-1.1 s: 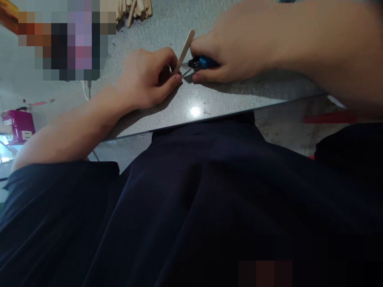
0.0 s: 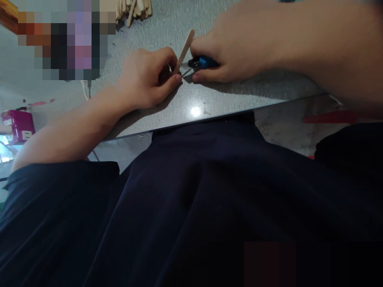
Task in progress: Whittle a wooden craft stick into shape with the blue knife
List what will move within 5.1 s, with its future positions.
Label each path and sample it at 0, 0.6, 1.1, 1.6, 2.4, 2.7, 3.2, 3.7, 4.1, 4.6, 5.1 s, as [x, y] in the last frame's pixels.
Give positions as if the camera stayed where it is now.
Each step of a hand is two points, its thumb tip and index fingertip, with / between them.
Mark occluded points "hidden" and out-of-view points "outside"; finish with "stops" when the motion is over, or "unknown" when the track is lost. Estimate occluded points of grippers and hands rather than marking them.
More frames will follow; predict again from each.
wooden craft stick: [184, 51] [184, 52] [184, 54] [184, 54] [183, 61] [182, 59] [182, 61] [185, 67] stops
blue and black utility knife: [203, 61] [204, 63] [204, 64] [204, 63] [204, 64] [206, 51] [208, 43] [205, 67] stops
left hand: [180, 80]/[182, 75] [183, 80]/[181, 77] [183, 78]/[178, 78] [185, 77]/[176, 78] [186, 75]/[170, 87] [185, 78]/[176, 84] [180, 77]/[170, 85] [182, 79]/[171, 88] stops
right hand: [187, 79]/[210, 58] [187, 79]/[209, 60] [192, 79]/[202, 72] [191, 81]/[206, 68] [187, 75]/[198, 66] [187, 64]/[199, 55] [187, 55]/[203, 52] [188, 76]/[201, 73] [189, 77]/[203, 73] [189, 79]/[202, 77] [191, 78]/[209, 73]

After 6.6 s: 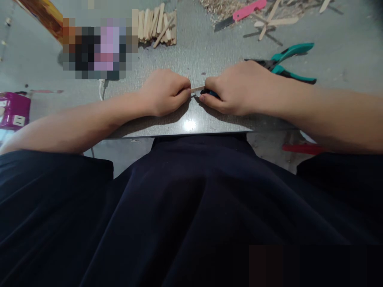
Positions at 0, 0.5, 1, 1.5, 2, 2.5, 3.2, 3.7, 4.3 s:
wooden craft stick: [197, 89] [196, 87] [196, 86] [195, 77] [196, 79] [198, 82] [198, 82] [197, 76] [199, 78]
blue and black utility knife: [211, 93] [208, 92] [208, 91] [210, 84] [212, 87] [214, 87] [209, 89] [208, 86] [223, 62]
left hand: [192, 93]/[177, 98] [196, 91]/[177, 99] [195, 91]/[176, 99] [197, 83]/[176, 97] [196, 85]/[177, 102] [193, 82]/[176, 95] [190, 91]/[177, 93] [190, 88]/[176, 94] [199, 86]/[185, 101]
right hand: [196, 97]/[213, 99] [195, 98]/[210, 101] [195, 95]/[211, 101] [198, 87]/[203, 87] [198, 91]/[205, 91] [199, 91]/[208, 93] [196, 92]/[205, 94] [197, 89]/[202, 84] [206, 65]/[211, 60]

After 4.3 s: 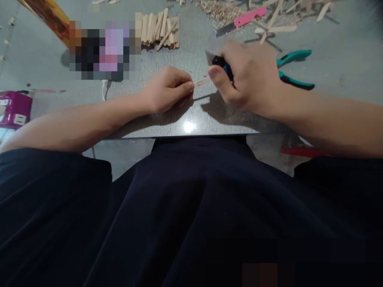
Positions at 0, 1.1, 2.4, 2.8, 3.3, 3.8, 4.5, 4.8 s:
wooden craft stick: [201, 81] [201, 83] [201, 78] [202, 80] [201, 83] [199, 73] [200, 70] [196, 78]
blue and black utility knife: [224, 66] [214, 90] [213, 87] [213, 88] [211, 91] [212, 77] [218, 84] [217, 90]
left hand: [201, 89]/[186, 104] [207, 90]/[188, 93] [203, 86]/[188, 89] [200, 88]/[188, 90] [204, 89]/[187, 94] [202, 79]/[187, 86] [208, 97]/[191, 91] [201, 103]/[188, 81]
right hand: [207, 69]/[212, 63] [199, 94]/[208, 96] [197, 94]/[208, 93] [195, 94]/[211, 91] [196, 95]/[209, 96] [200, 77]/[205, 80] [203, 90]/[192, 81] [198, 93]/[190, 89]

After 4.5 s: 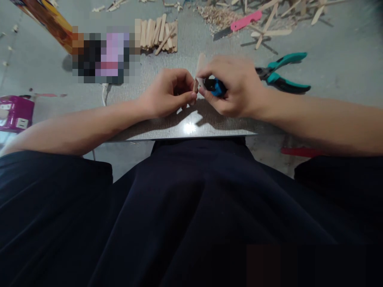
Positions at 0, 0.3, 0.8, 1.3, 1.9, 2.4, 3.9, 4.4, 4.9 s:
wooden craft stick: [198, 73] [194, 81] [192, 81] [195, 95] stops
blue and black utility knife: [216, 86] [215, 92] [212, 97] [212, 100] [216, 91] [212, 93] [206, 90] stops
left hand: [207, 99]/[190, 94] [199, 106]/[187, 84] [201, 110]/[196, 76] [202, 92]/[188, 96] [190, 95]/[186, 101] [194, 94]/[187, 101] [195, 96]/[186, 99] [191, 95]/[186, 100] [194, 96]/[186, 101]
right hand: [201, 93]/[191, 83] [196, 95]/[189, 92] [198, 104]/[189, 97] [200, 106]/[196, 102] [201, 96]/[207, 96] [200, 98]/[210, 95] [193, 95]/[209, 102] [197, 100]/[210, 105] [200, 96]/[214, 101]

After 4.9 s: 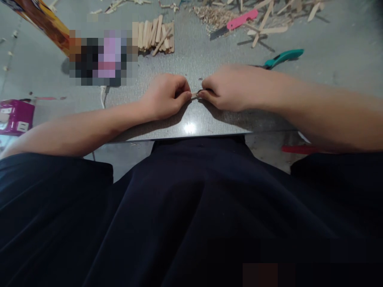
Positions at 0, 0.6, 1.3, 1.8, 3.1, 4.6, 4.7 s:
blue and black utility knife: [205, 91] [202, 92] [206, 90] [212, 90] [209, 94] [215, 94] [215, 94]

